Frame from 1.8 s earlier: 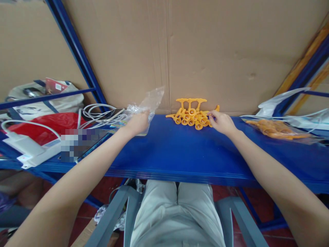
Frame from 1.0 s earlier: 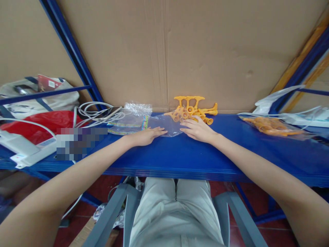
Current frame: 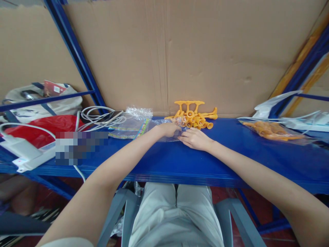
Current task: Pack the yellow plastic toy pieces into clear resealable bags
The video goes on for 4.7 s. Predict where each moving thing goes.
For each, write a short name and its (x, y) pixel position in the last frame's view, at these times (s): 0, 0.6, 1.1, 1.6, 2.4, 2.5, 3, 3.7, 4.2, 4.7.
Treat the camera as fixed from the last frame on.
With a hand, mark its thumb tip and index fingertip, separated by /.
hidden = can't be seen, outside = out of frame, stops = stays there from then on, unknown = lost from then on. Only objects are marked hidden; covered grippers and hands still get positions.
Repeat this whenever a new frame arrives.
yellow plastic toy horn: hidden hidden hidden hidden (210, 116) (210, 116) (210, 117) (217, 107) (196, 120) (188, 126)
left hand: (175, 134)/(181, 133) (172, 134)/(181, 130) (175, 134)/(183, 132) (174, 130)/(180, 126) (171, 129)/(178, 122) (171, 129)/(178, 123) (172, 130)/(178, 123) (172, 129)/(179, 123) (172, 127)/(179, 120) (176, 122)/(183, 117)
right hand: (181, 140)/(179, 139) (179, 142)/(180, 134) (180, 140)/(176, 133) (179, 139)/(172, 132) (215, 119)/(212, 115) (215, 120)/(212, 115) (213, 118)/(212, 115) (220, 112)/(220, 107) (201, 122)/(197, 119) (194, 128)/(190, 127)

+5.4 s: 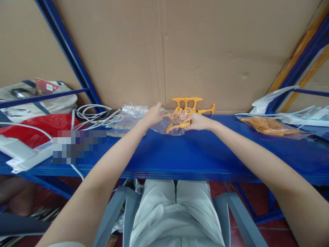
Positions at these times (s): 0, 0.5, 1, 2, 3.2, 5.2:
clear resealable plastic bag: (169, 123) (166, 122) (171, 127) (176, 122) (178, 125) (178, 128)
yellow plastic toy horn: (182, 124) (179, 124) (181, 129) (171, 122) (164, 131) (166, 136)
left hand: (162, 114)/(163, 107) (151, 118)/(145, 115) (150, 118)/(151, 111) (159, 120)/(160, 118) (158, 114)/(159, 111) (168, 120)/(167, 114)

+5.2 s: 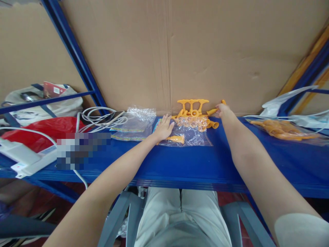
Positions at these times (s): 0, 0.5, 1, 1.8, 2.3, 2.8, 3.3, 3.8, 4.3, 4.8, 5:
yellow plastic toy horn: (215, 110) (235, 91) (216, 121) (211, 130) (200, 132) (193, 133) (186, 134) (188, 135) (178, 131) stops
left hand: (173, 122)/(171, 116) (173, 122)/(171, 116) (173, 122)/(171, 116) (174, 123)/(172, 118) (174, 123)/(172, 118) (174, 123)/(171, 118) (174, 123)/(173, 119) (170, 117)/(170, 114) (166, 115)/(169, 115) stops
right hand: (208, 100)/(208, 105) (230, 91)/(230, 88) (217, 123)/(218, 123) (212, 133)/(208, 137) (202, 133)/(198, 137) unknown

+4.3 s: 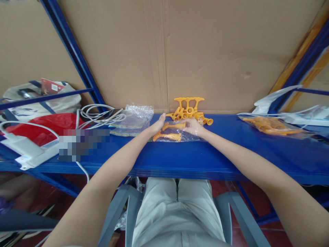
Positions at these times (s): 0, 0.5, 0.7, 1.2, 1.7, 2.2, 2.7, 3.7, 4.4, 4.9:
yellow plastic toy horn: hidden hidden hidden hidden hidden hidden (201, 118) (211, 109) stops
left hand: (163, 112)/(166, 112) (164, 112)/(169, 114) (164, 112)/(168, 114) (171, 120)/(172, 120) stops
right hand: (180, 128)/(179, 125) (180, 127)/(183, 124) (180, 127)/(181, 126) (180, 130)/(178, 129) (179, 133)/(176, 128) (196, 115)/(194, 114) (196, 120)/(193, 116) (211, 104)/(215, 99) (204, 110)/(205, 108) (206, 110)/(207, 109)

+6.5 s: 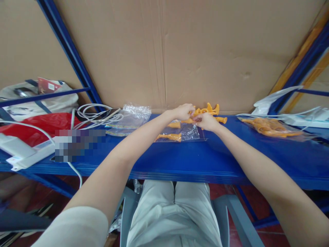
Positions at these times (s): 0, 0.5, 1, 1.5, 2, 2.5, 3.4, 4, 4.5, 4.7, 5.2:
yellow plastic toy horn: (189, 121) (187, 124) (188, 123) (181, 126) (181, 127) (177, 127) stops
left hand: (189, 115)/(192, 117) (172, 118)/(173, 120) (171, 116)/(171, 119) (170, 116)/(172, 119) (168, 116)/(169, 118) (168, 115)/(170, 117) (170, 121)/(171, 120) (171, 121)/(172, 119) unknown
right hand: (192, 123)/(191, 123) (190, 126)/(190, 128) (191, 126)/(190, 127) (186, 125)/(182, 122) (189, 125)/(192, 130) (182, 133)/(183, 123) (182, 130)/(185, 128) (180, 132)/(176, 129) (195, 111)/(190, 112) (183, 110)/(180, 111) (175, 114)/(176, 116)

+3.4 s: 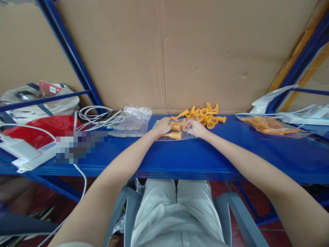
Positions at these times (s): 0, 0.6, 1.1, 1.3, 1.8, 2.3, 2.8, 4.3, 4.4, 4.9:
yellow plastic toy horn: (181, 115) (181, 115) (181, 115) (181, 115) (180, 112) (197, 104) (202, 125) (181, 128) (179, 128) (176, 129)
right hand: (183, 130)/(185, 128) (181, 132)/(176, 129) (194, 111)/(190, 112) (183, 110)/(180, 111) (175, 114)/(177, 116) (202, 109)/(201, 106) (210, 128)/(209, 128) (186, 130)/(183, 130) (185, 130)/(183, 129) (185, 128)/(195, 132)

